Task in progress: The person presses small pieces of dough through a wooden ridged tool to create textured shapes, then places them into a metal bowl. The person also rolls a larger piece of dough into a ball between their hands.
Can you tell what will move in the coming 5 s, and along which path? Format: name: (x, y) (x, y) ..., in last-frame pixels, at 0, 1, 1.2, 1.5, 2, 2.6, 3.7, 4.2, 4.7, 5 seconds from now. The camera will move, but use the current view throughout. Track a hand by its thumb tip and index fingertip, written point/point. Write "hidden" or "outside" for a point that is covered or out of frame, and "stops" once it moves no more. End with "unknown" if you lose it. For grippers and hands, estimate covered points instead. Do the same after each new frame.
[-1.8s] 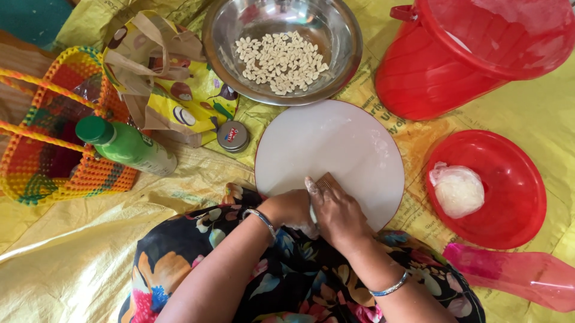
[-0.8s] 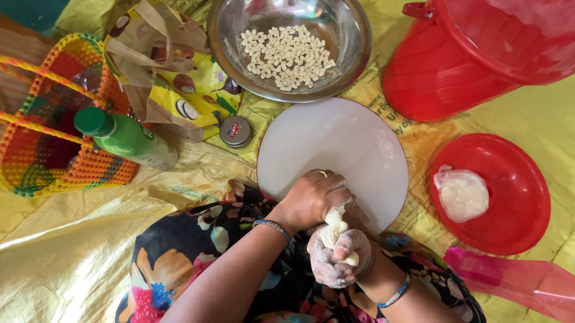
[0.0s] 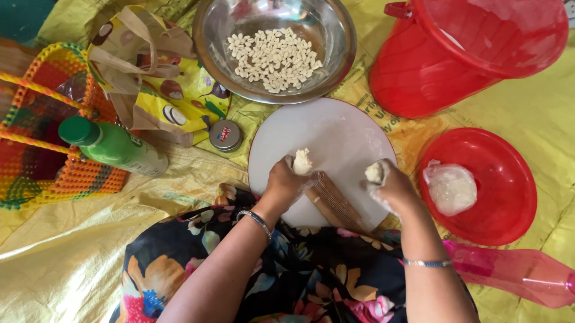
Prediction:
pale dough piece: (302, 162) (314, 201) (313, 201) (342, 199) (315, 195) (308, 188) (340, 202) (287, 199) (353, 205) (278, 202)
left hand: (320, 175)/(303, 162) (291, 166)/(306, 157) (285, 158)/(309, 145) (321, 196)/(328, 170) (289, 152)/(304, 140) (296, 154)/(280, 118) (330, 209)/(325, 160) (264, 145)/(267, 111) (342, 223)/(338, 164) (258, 142)/(267, 105)
right hand: (360, 186)/(371, 170) (343, 185)/(318, 164) (349, 193)/(321, 165) (376, 156)/(348, 147) (343, 190)/(319, 164) (333, 200)/(311, 166) (382, 176)/(354, 146) (316, 231)/(301, 183) (400, 170)/(355, 136) (311, 235)/(299, 181)

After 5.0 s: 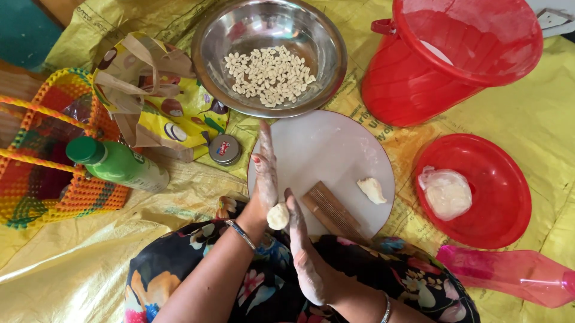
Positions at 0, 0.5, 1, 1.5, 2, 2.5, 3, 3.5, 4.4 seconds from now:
pale dough piece: (278, 216) (345, 215) (326, 207) (339, 208) (312, 189) (318, 220) (326, 233) (325, 246) (295, 176)
left hand: (256, 161)/(264, 124) (344, 226)/(336, 179) (296, 172)/(287, 145) (309, 177)/(311, 164) (300, 168)/(319, 183) (329, 197)/(313, 170) (338, 210)/(341, 188) (324, 193)/(325, 178) (313, 173)/(308, 175)
right hand: (309, 247)/(297, 195) (380, 188)/(343, 162) (363, 183)/(323, 187) (356, 177)/(337, 196) (334, 206)/(340, 163) (324, 222)/(325, 218) (321, 243)/(324, 248) (320, 265)/(323, 271) (366, 196)/(367, 178)

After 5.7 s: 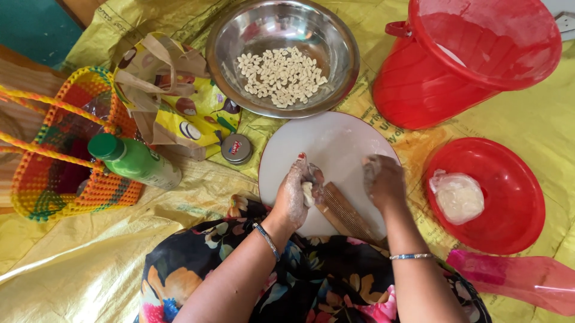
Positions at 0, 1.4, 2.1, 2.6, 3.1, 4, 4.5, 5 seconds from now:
pale dough piece: (307, 192) (301, 198) (290, 198) (354, 216) (340, 213) (363, 217) (310, 207) (327, 202)
left hand: (300, 158)/(316, 180) (273, 152)/(277, 126) (253, 152)/(257, 114) (354, 230)/(346, 177) (330, 215)/(330, 165) (350, 238)/(354, 184) (283, 174)/(298, 140) (326, 183)/(343, 192)
right hand: (361, 159)/(369, 156) (327, 202)/(303, 170) (320, 220)/(301, 177) (404, 174)/(368, 140) (366, 194)/(353, 147) (403, 175)/(375, 145) (336, 210)/(310, 172) (349, 172)/(343, 159)

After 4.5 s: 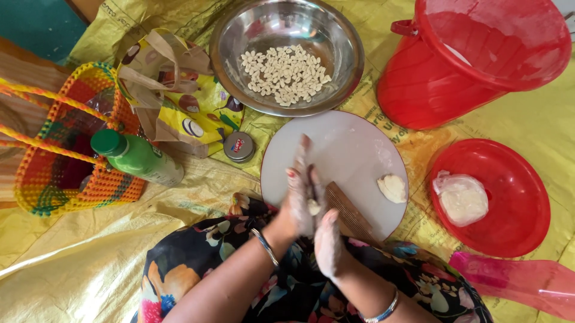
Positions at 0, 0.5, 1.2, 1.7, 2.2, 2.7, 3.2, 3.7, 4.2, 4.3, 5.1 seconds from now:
pale dough piece: (314, 207) (331, 203) (330, 191) (324, 192) (326, 196) (330, 195) (328, 196) (329, 194) (329, 196) (330, 197) (317, 183)
tiny dough pellet: hidden hidden hidden hidden hidden hidden hidden hidden (347, 201) (350, 203) (353, 171)
left hand: (287, 174)/(302, 141) (330, 184)/(347, 193) (335, 196)/(336, 198) (337, 197)/(340, 193) (337, 200)/(340, 204) (337, 199)/(342, 200) (339, 199)/(342, 195) (339, 199)/(340, 198) (338, 201)/(340, 200) (341, 204)/(343, 201) (318, 172)/(327, 177)
right hand: (339, 211)/(314, 172) (353, 173)/(347, 160) (340, 203)/(338, 186) (347, 201)/(339, 189) (342, 211)/(336, 191) (342, 214)/(338, 190) (344, 206)/(342, 190) (349, 206)/(346, 191) (351, 208)/(350, 195) (353, 211)/(353, 201) (360, 174)/(355, 167)

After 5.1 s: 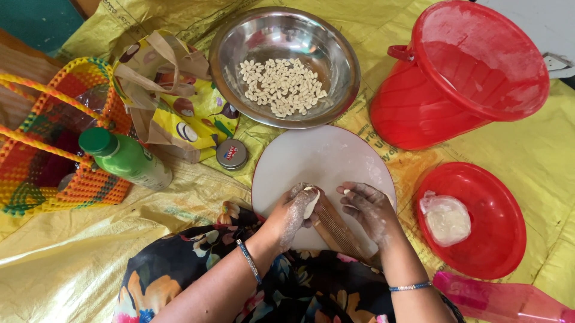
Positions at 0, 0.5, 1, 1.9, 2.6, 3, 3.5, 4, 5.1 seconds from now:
pale dough piece: (311, 201) (313, 197) (323, 205) (321, 205) (302, 184) (310, 192) (313, 194) (312, 192) (326, 211)
tiny dough pellet: hidden hidden hidden hidden (334, 203) (339, 196) (364, 179) (342, 197) (342, 197)
left hand: (313, 190)/(321, 196) (315, 197)/(320, 199) (327, 208)/(329, 209) (330, 211)/(330, 213) (304, 191)/(303, 181) (313, 198)/(313, 184) (315, 201)/(315, 188) (317, 195)/(315, 192) (329, 213)/(329, 211)
right hand: (352, 194)/(347, 187) (354, 179)/(352, 182) (332, 217)/(330, 204) (332, 215)/(331, 203) (341, 208)/(335, 200) (344, 194)/(341, 191) (367, 176)/(364, 178) (354, 191)/(353, 185) (340, 211)/(333, 205)

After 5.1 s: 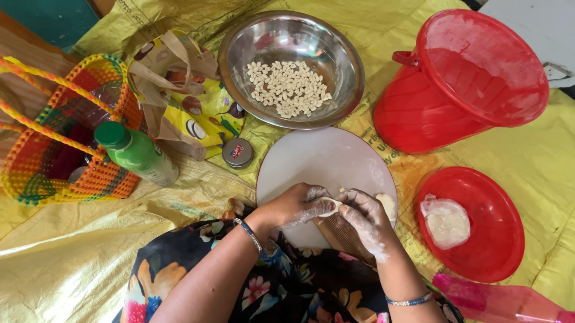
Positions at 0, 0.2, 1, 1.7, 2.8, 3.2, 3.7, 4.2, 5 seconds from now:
pale dough piece: (330, 206) (329, 211) (328, 194) (319, 188) (319, 190) (322, 206) (323, 208) (336, 221) (316, 180)
left hand: (333, 208)/(332, 207) (332, 205)/(331, 212) (321, 195)/(322, 183) (313, 199)/(314, 182) (324, 191)/(321, 187) (326, 204)/(323, 207) (327, 216)/(331, 213) (333, 227)/(339, 226) (319, 181)/(323, 183)
right hand: (342, 207)/(336, 201) (333, 218)/(333, 199) (349, 196)/(342, 196) (354, 197)/(357, 194) (360, 186)/(357, 180) (329, 216)/(325, 196) (336, 217)/(337, 200) (359, 221)/(356, 213) (358, 192)/(347, 186)

